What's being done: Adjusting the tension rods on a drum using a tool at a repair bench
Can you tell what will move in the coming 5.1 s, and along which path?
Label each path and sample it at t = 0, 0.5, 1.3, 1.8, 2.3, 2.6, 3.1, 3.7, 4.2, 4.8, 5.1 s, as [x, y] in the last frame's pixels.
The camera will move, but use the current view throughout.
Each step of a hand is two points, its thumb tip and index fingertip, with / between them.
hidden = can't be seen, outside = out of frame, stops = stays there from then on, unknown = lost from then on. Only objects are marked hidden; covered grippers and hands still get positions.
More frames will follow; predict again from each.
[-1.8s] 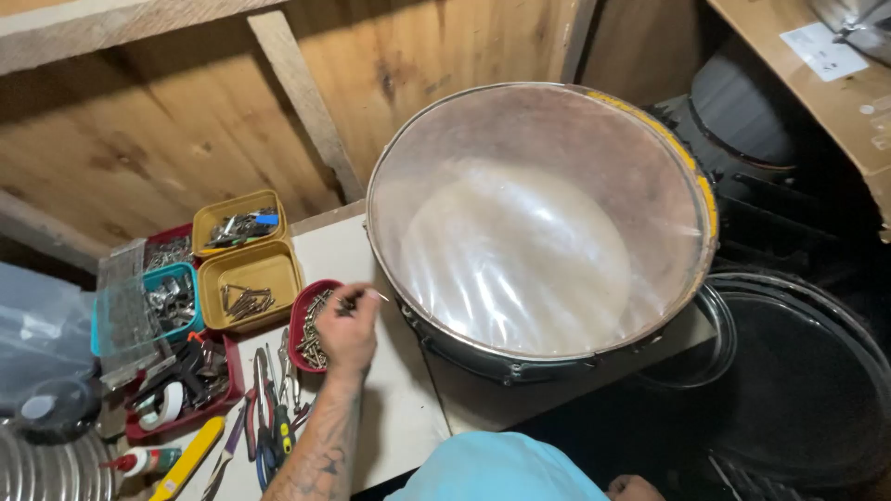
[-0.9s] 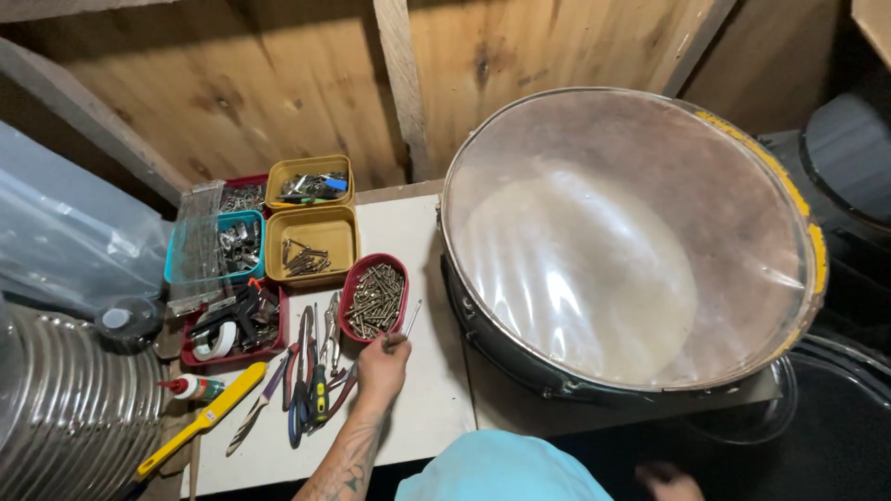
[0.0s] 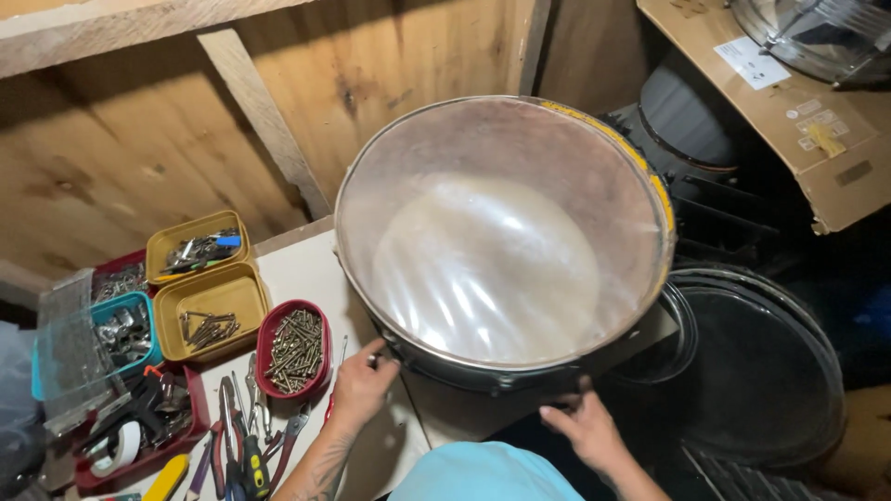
small silver wrench: [374, 360] [498, 404] [405, 355] [403, 351] [422, 395] [428, 397] [398, 353] [392, 344] [411, 387] [381, 331] [383, 331]
left hand: [394, 360]/[383, 340] [504, 424]/[517, 390] [405, 354]/[408, 351] [403, 349]/[407, 348] [412, 359]/[418, 358] [424, 360]/[426, 364] [399, 349]/[403, 345] [392, 346]/[397, 345] [403, 353]/[413, 352] [383, 330]/[385, 327] [382, 329]/[383, 326]
right hand: [545, 410]/[559, 386] [645, 350]/[649, 302] [491, 371]/[496, 356] [455, 357]/[448, 352] [444, 357]/[441, 350] [443, 357]/[440, 348] [438, 355]/[438, 349] [425, 344]/[423, 337] [430, 334]/[423, 334] stops

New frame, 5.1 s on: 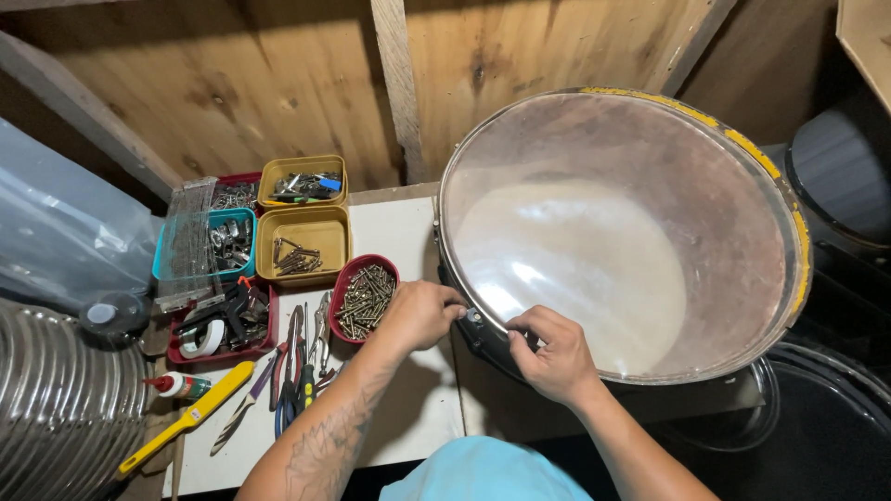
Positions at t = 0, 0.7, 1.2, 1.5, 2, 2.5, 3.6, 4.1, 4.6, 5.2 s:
small silver wrench: [462, 312] [483, 369] [463, 326] [461, 314] [453, 355] [475, 359] [499, 368] [461, 318] [463, 312] [509, 357]
left hand: [463, 310]/[462, 307] [481, 330]/[476, 332] [463, 332]/[467, 323] [460, 313]/[466, 309] [471, 337]/[464, 332] [481, 338]/[479, 334] [497, 342]/[491, 351] [460, 315]/[462, 311] [458, 310]/[458, 307] [498, 329]/[494, 335]

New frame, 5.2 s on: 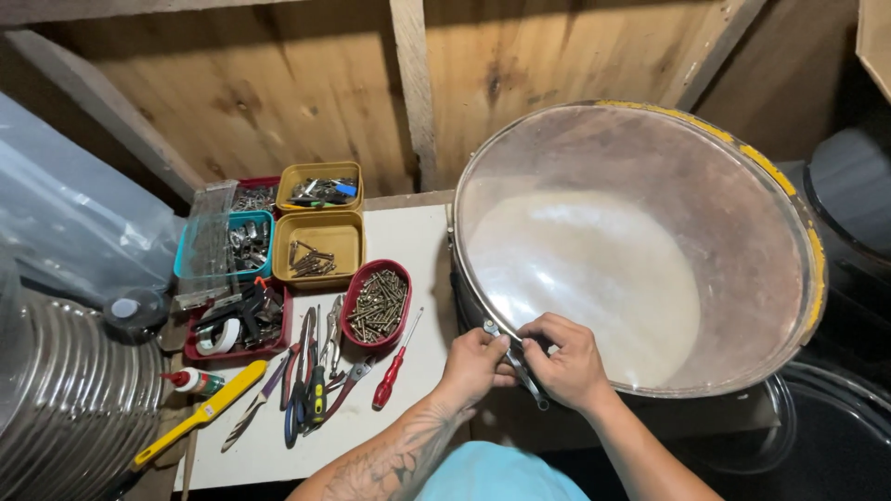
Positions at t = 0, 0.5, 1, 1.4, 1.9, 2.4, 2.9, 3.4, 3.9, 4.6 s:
small silver wrench: [517, 365] [473, 323] [476, 336] [486, 378] [473, 320] [473, 316] [516, 363] [471, 326] [474, 316] [485, 375]
left hand: [506, 336]/[502, 342] [471, 324]/[471, 324] [478, 338]/[478, 342] [493, 342]/[495, 343] [471, 314]/[472, 314] [473, 315]/[469, 312] [504, 337]/[507, 345] [470, 325]/[467, 322] [476, 315]/[468, 315] [495, 342]/[497, 346]

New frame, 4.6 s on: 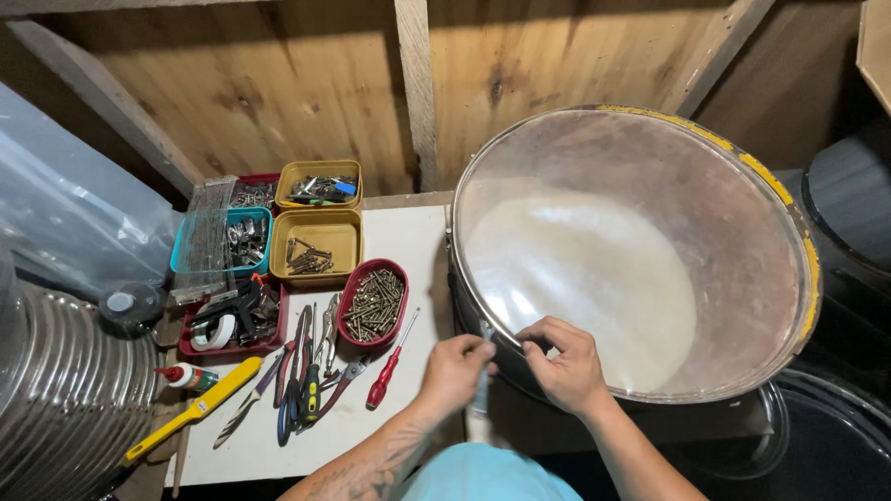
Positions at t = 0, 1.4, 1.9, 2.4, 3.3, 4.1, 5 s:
small silver wrench: [482, 379] [473, 331] [472, 322] [514, 374] [471, 325] [476, 335] [508, 365]
left hand: [492, 345]/[494, 349] [472, 332]/[472, 328] [474, 317]/[471, 317] [507, 349]/[505, 356] [472, 326]/[467, 326] [474, 341]/[476, 339] [503, 340]/[502, 347]

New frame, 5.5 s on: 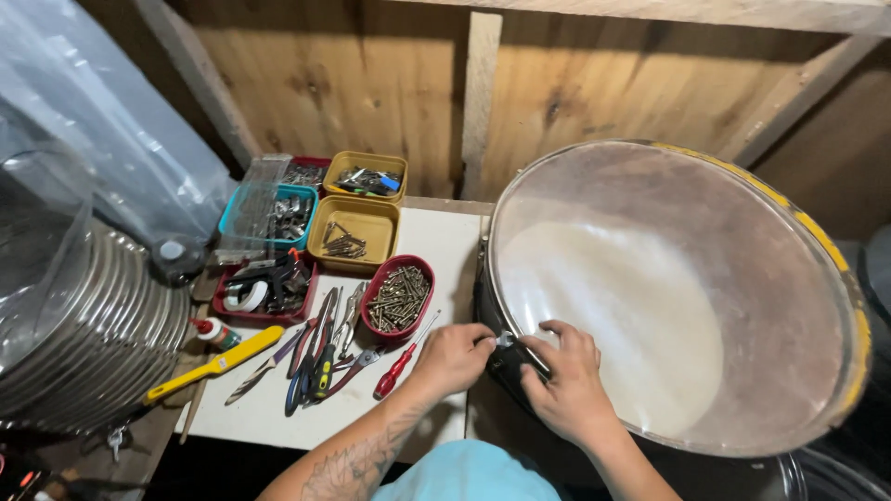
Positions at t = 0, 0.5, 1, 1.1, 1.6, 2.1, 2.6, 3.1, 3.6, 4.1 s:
small silver wrench: [496, 341] [499, 332] [505, 338] [508, 386] [522, 397] [504, 347] [499, 336] [511, 390] [498, 342] [487, 374]
left hand: [493, 338]/[495, 339] [494, 327]/[499, 325] [501, 337]/[500, 336] [509, 342]/[507, 351] [511, 357]/[515, 361] [499, 351]/[504, 349] [499, 328]/[502, 328] [516, 356]/[509, 362] [496, 340]/[496, 338] [505, 352]/[503, 358]
right hand: [526, 369]/[520, 339] [516, 380]/[513, 334] [520, 383]/[515, 331] [519, 378]/[514, 330] [526, 367]/[513, 333] [548, 377]/[550, 353] [543, 377]/[546, 361] stops

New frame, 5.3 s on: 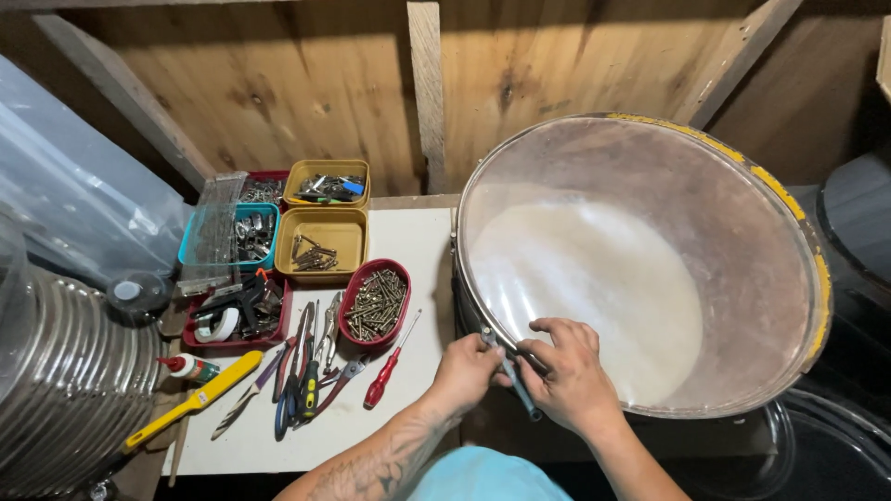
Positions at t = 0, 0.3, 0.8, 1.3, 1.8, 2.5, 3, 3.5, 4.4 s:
small silver wrench: [512, 376] [475, 336] [463, 364] [474, 335] [467, 373] [477, 333] [433, 388] [421, 386] [416, 388]
left hand: [503, 347]/[503, 352] [471, 341]/[472, 335] [482, 340]/[476, 350] [474, 336]/[473, 331] [487, 341]/[481, 353] [483, 335]/[485, 324] [431, 401]/[429, 381] [417, 411]/[420, 387] [414, 397]/[410, 394]
right hand: [521, 360]/[521, 349] [521, 358]/[522, 349] [521, 359]/[520, 348] [521, 360]/[521, 349] [521, 359]/[521, 347] [524, 360]/[524, 352] [494, 338]/[495, 337] [498, 336]/[493, 333] [493, 347]/[489, 327]

